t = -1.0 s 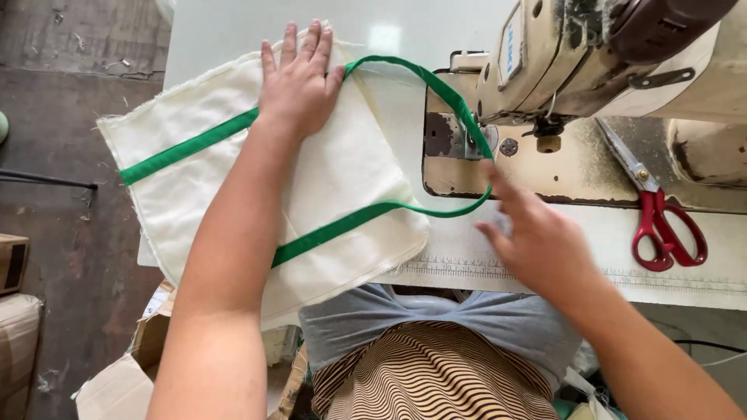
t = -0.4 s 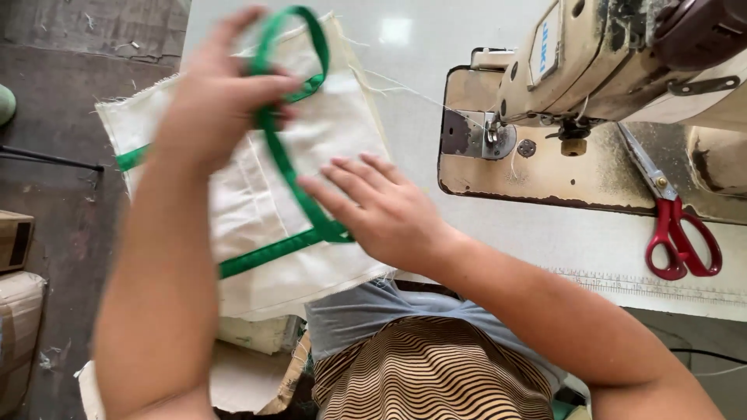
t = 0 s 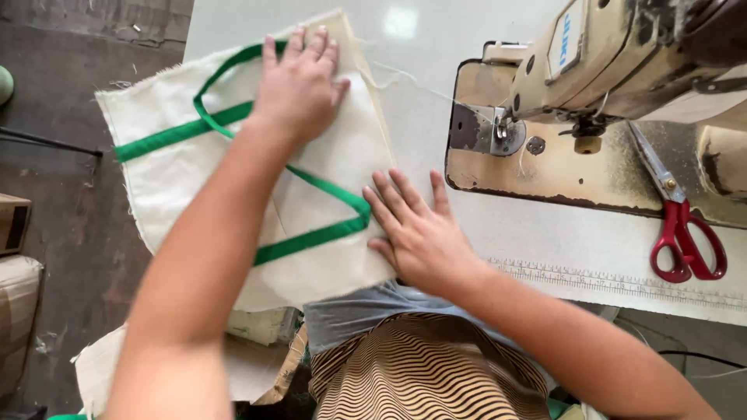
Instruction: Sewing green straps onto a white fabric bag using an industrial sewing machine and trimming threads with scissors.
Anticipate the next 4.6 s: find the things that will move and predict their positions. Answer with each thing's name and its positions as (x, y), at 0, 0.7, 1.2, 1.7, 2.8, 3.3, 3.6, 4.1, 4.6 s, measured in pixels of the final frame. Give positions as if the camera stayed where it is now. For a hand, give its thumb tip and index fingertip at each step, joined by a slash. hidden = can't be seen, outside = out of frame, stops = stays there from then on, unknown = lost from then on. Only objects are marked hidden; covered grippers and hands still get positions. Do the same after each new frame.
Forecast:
white fabric bag with green straps: (251, 167) (263, 177) (261, 171) (262, 169) (259, 165) (256, 163) stops
red-handled scissors: (675, 203) (664, 202) (594, 295) (405, 246) (389, 206) (378, 182) (383, 181) (370, 153) (355, 122)
left hand: (349, 81)/(334, 40) (363, 103)/(356, 60) (356, 98)/(353, 48) (356, 94)/(356, 51) (355, 92)/(353, 50) (354, 94)/(354, 46) (356, 96)/(356, 46) (353, 92)/(353, 46) (350, 93)/(348, 42)
right hand: (368, 242)/(365, 189) (659, 254)/(681, 222) (602, 348)/(595, 358) (423, 295)/(441, 316) (401, 261)/(416, 275) (393, 231)/(409, 252) (400, 233)/(418, 248) (390, 206)/(407, 219) (378, 169)/(394, 191)

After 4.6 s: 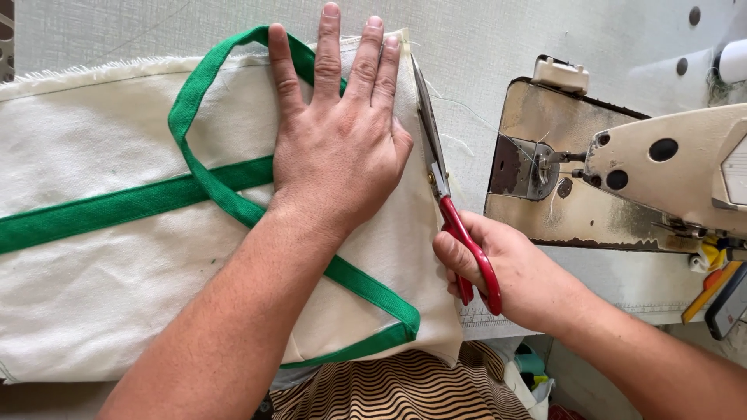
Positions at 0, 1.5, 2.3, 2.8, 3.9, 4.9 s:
white fabric bag with green straps: (228, 216) (223, 215) (353, 187) (409, 207) (442, 206) (401, 202)
red-handled scissors: (445, 199) (444, 166) (678, 243) (698, 237) stops
left hand: (396, 118)/(397, 32) (395, 118)/(396, 30) (534, 97)/(549, 20) (539, 115)/(540, 49) (570, 129)/(563, 65) (567, 137)/(577, 68)
right hand: (435, 236)/(449, 260) (437, 204)/(449, 225) (655, 286)/(670, 267) (522, 326)/(522, 279) (532, 338)/(538, 297) (670, 312)/(689, 269)

